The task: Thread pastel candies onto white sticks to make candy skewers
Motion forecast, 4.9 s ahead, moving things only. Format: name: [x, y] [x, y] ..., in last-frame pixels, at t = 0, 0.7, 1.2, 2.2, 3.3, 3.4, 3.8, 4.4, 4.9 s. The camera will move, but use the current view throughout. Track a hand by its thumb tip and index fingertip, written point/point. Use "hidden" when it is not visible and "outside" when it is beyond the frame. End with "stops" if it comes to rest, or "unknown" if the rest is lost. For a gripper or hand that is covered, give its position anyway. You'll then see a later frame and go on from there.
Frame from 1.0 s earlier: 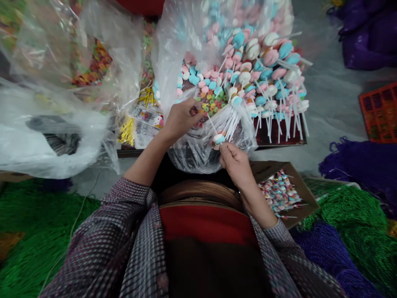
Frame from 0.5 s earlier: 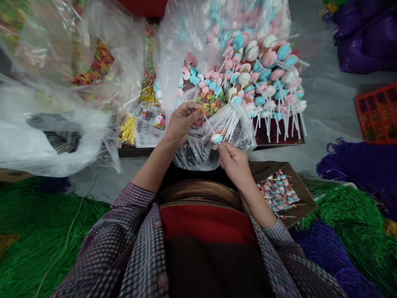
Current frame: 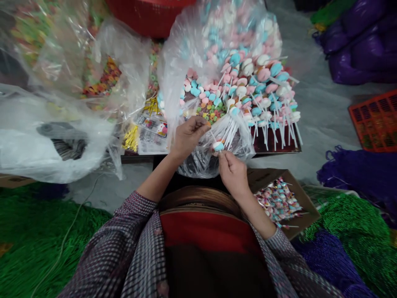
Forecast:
white stick with blue-white candy: [218, 147] [228, 138] [233, 131] [229, 124] [230, 123] [233, 125] [221, 153] stops
orange gummy candy: [208, 126] [228, 132] [232, 125] [227, 117] [229, 116] [232, 118] [217, 145] stops
pink marshmallow candy: hidden [204, 98] [202, 103] [219, 134] [215, 132] [210, 131] [207, 124] [209, 128] [213, 132]
left hand: [208, 126]/[205, 125] [202, 103]/[203, 99] [202, 108]/[201, 103] [221, 137]/[218, 131] [217, 132]/[217, 130] [213, 129]/[212, 128] [210, 124]/[206, 123] [209, 131]/[209, 126] [212, 135]/[217, 129]
right hand: [218, 153]/[212, 158] [227, 140]/[221, 149] [227, 136]/[226, 147] [222, 129]/[221, 140] [221, 129]/[218, 135] [225, 132]/[218, 138] [219, 159]/[211, 162] [220, 158]/[214, 163] [219, 155]/[215, 164]

